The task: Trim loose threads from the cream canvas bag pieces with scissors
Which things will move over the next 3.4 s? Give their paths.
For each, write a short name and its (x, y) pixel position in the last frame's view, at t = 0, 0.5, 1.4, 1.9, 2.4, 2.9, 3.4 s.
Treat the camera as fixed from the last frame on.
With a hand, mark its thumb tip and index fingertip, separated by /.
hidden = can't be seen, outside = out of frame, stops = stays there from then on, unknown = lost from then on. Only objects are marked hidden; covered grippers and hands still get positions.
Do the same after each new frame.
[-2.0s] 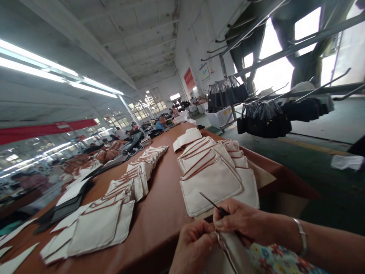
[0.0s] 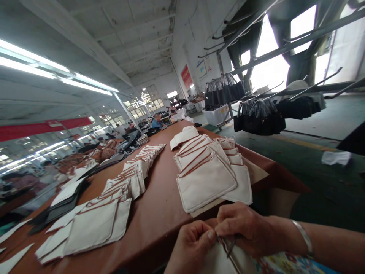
small dark thread scissors: (224, 244) (213, 215) (192, 216) (196, 198) (199, 218) (208, 212) (207, 216)
cream canvas bag piece with brown trim: (227, 259) (228, 255) (218, 238) (200, 216) (218, 246) (222, 260) (223, 256)
left hand: (215, 231)/(211, 245) (215, 233)/(209, 247) (207, 229)/(201, 241) unknown
right hand: (229, 241)/(224, 246) (219, 239)/(224, 237) (199, 240)/(195, 227) (199, 213)/(197, 207) (200, 231)/(208, 238) (215, 244)/(212, 232) (217, 232)/(216, 235)

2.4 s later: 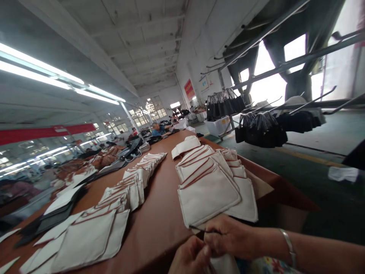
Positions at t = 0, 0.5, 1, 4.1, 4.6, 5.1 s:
small dark thread scissors: (204, 231) (213, 225) (212, 229) (222, 169) stops
cream canvas bag piece with brown trim: (224, 265) outside outside (207, 194) (214, 193) (206, 203)
left hand: (208, 243)/(210, 259) (216, 263)/(211, 266) (218, 252)/(216, 263) unknown
right hand: (205, 245)/(213, 255) (221, 262)/(218, 248) (223, 247)/(222, 251) (222, 175)/(223, 173) (225, 175)/(223, 174) (222, 172)/(221, 171)

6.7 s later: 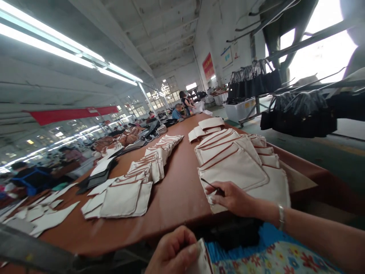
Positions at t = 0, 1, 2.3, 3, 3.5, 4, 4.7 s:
small dark thread scissors: (214, 187) (232, 213) (252, 261) (245, 220) (252, 224) (252, 218) (254, 217)
cream canvas bag piece with brown trim: (201, 260) (232, 263) (245, 269) (253, 273) outside outside outside
left hand: (201, 247)/(195, 255) (237, 246)/(230, 253) (227, 220)/(234, 249) (248, 245)/(239, 262) (236, 248)/(238, 265) (244, 257)/(235, 259) (231, 251)/(240, 258)
right hand: (215, 198)/(207, 191) (248, 243)/(242, 242) (258, 252)/(250, 255) (253, 246)/(257, 250) (261, 263)/(264, 260) (257, 251)/(259, 251) (258, 252)/(258, 251)

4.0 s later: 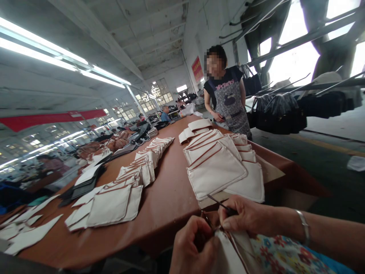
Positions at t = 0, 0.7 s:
left hand: (215, 239)/(209, 241) (207, 236)/(214, 241)

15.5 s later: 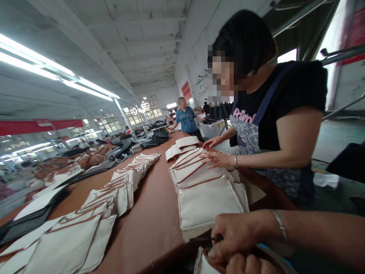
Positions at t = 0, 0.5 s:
small dark thread scissors: (217, 239) (206, 241)
cream canvas bag piece with brown trim: (210, 263) (206, 254)
right hand: (216, 264)/(225, 265) outside/(222, 262)

